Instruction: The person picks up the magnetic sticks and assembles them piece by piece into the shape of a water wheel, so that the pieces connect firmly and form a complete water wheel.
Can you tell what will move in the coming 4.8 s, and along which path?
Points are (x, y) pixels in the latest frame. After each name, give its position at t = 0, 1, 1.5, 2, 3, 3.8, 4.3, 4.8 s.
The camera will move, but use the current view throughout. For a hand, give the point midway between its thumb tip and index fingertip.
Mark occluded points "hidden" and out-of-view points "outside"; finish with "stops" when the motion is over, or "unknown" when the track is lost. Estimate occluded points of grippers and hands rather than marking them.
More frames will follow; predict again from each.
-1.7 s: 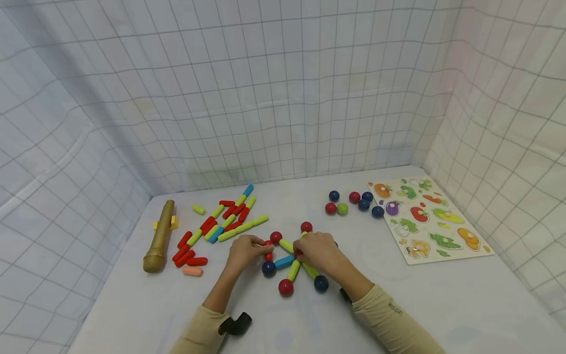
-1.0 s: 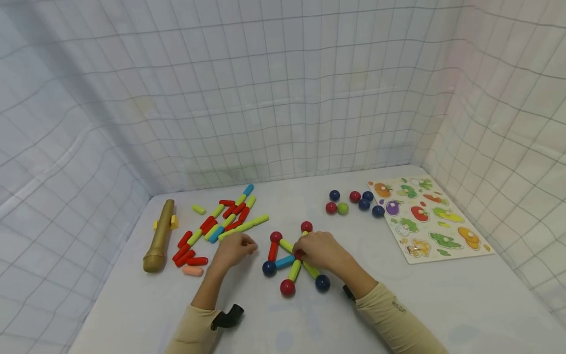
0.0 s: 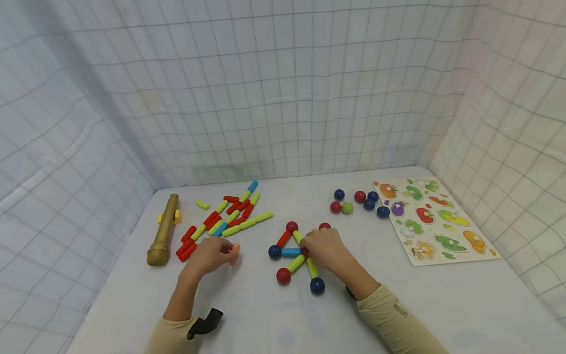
red magnetic stick: (284, 239) (287, 237) (291, 234) (290, 234) (307, 230) stops
pink magnetic stick: (234, 254) (274, 260) (275, 255) (274, 255) (284, 239) (284, 239) (288, 235) (288, 235)
red magnetic stick: (204, 255) (204, 255) (204, 255) (206, 252) (261, 252) (277, 266) (272, 258) (273, 257)
left hand: (227, 254) (266, 261) (266, 253) (198, 251) (253, 251) (267, 265) (265, 257) (185, 249)

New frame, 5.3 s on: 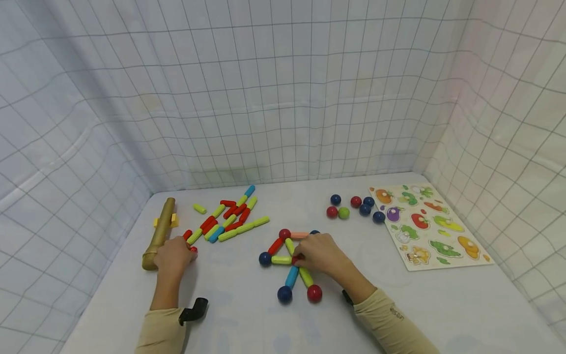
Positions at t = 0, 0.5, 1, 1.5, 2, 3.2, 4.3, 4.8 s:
red magnetic stick: (275, 247) (282, 240) (284, 239) (284, 239) (284, 239) (284, 239) (305, 235) (306, 235)
red magnetic stick: (189, 253) (253, 255) (272, 270) (270, 264) (271, 262) (271, 262) (282, 242) (283, 241)
red magnetic stick: (180, 251) (180, 251) (180, 251) (180, 251) (180, 251) (184, 246) (263, 256) (272, 267)
left hand: (184, 255) (241, 251) (260, 266) (259, 262) (242, 252) (173, 249) (251, 253) (264, 264)

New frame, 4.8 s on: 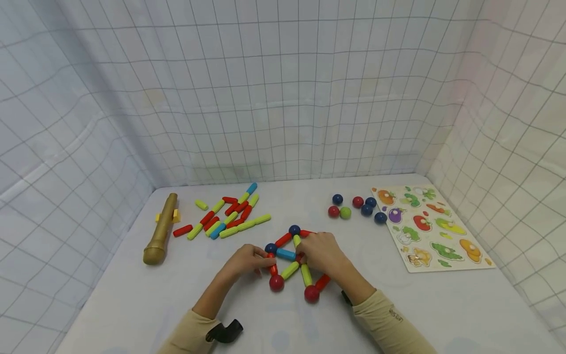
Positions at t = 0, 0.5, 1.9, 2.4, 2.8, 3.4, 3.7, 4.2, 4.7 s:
red magnetic stick: (322, 282) (322, 282) (322, 282) (322, 282) (322, 282) (313, 287) (300, 288) stops
red magnetic stick: (283, 240) (283, 240) (283, 240) (283, 240) (283, 240) (295, 234) (306, 232) stops
red magnetic stick: (272, 265) (273, 266) (272, 263) (272, 263) (272, 263) (276, 252) (281, 242) stops
lime green magnetic stick: (195, 231) (195, 231) (199, 233) (200, 235) (204, 235) (260, 247) (266, 254) (273, 264) (275, 266)
left hand: (264, 262) (265, 263) (186, 239) (189, 239) (195, 241) (250, 245) (257, 250) (263, 259) (266, 262)

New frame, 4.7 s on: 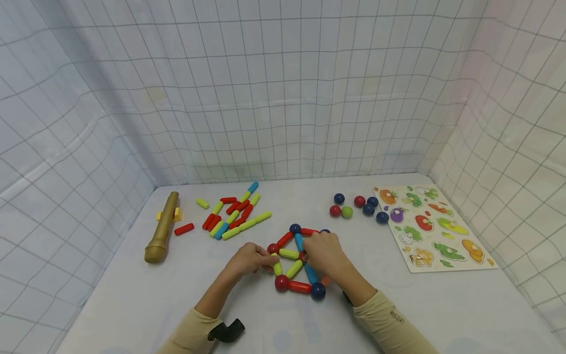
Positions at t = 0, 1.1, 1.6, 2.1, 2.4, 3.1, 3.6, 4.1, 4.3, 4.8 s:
magnetic stick-and-ball wheel: (304, 258) (302, 255) (302, 256) (301, 256) (299, 256) (294, 249) stops
red magnetic stick: (300, 287) (294, 284) (294, 285) (295, 286) (293, 286) (292, 278) (295, 277) (302, 279) stops
pink magnetic stick: (326, 280) (322, 280) (323, 280) (324, 277) (322, 276) (319, 263) (321, 263) (325, 261) stops
red magnetic stick: (310, 232) hidden hidden hidden (325, 247) (318, 237) stops
red magnetic stick: (310, 232) (309, 231) (310, 230) (306, 232) (304, 231) (296, 225) stops
red magnetic stick: (284, 240) (284, 237) (283, 237) (281, 239) (279, 239) (272, 236) (272, 236) (274, 238) hidden hidden
lime green magnetic stick: (231, 233) (231, 233) (231, 233) (231, 233) (231, 233) (232, 232) (234, 230) (243, 231) (284, 237) (300, 242)
left hand: (267, 262) (264, 259) (265, 248) (262, 249) (260, 249) (228, 229) (225, 232) (234, 236) (275, 238) (273, 228)
right hand: (297, 256) (293, 256) (292, 256) (297, 256) (316, 262) (317, 251) stops

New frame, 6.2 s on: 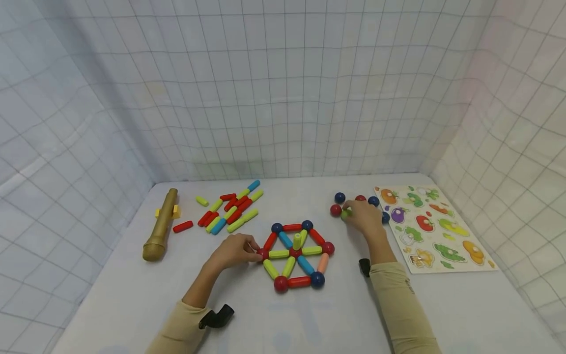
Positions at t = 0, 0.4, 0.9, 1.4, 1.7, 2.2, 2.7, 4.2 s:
lime green magnetic stick: (235, 225) (235, 225) (235, 225) (244, 221) (242, 221) (272, 222) (290, 215) (290, 217)
lime green magnetic stick: (250, 215) (250, 215) (250, 215) (250, 215) (250, 215) hidden hidden (276, 220)
green magnetic ball: (347, 213) (316, 217) (300, 233) stops
left hand: (252, 255) (253, 257) (237, 235) (234, 221) (231, 222) (260, 218) (276, 211) (263, 220)
right hand: (335, 214) (307, 218) (290, 233) stops

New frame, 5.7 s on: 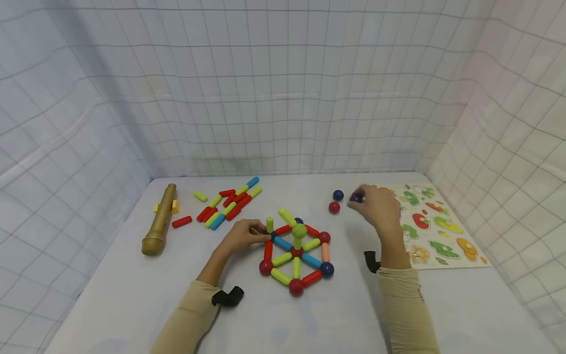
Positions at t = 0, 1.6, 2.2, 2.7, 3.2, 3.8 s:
magnetic stick-and-ball wheel: (296, 252) (299, 253) (300, 236) stops
red magnetic stick: (311, 278) (315, 279) (325, 250) stops
pink magnetic stick: (325, 253) (327, 255) (321, 224) stops
lime green magnetic stick: (280, 277) (283, 277) (300, 263) stops
lime green magnetic stick: (298, 242) (301, 243) (301, 227) stops
green magnetic ball: (299, 231) (303, 232) (301, 214) stops
dark blue magnetic ball: (356, 199) (273, 215) (267, 214) stops
light blue magnetic stick: (218, 221) (218, 221) (218, 221) hidden hidden (259, 238)
left hand: (260, 235) (262, 235) (252, 234) (213, 218) (215, 216) (248, 239)
right hand: (330, 197) (317, 264) (321, 240) stops

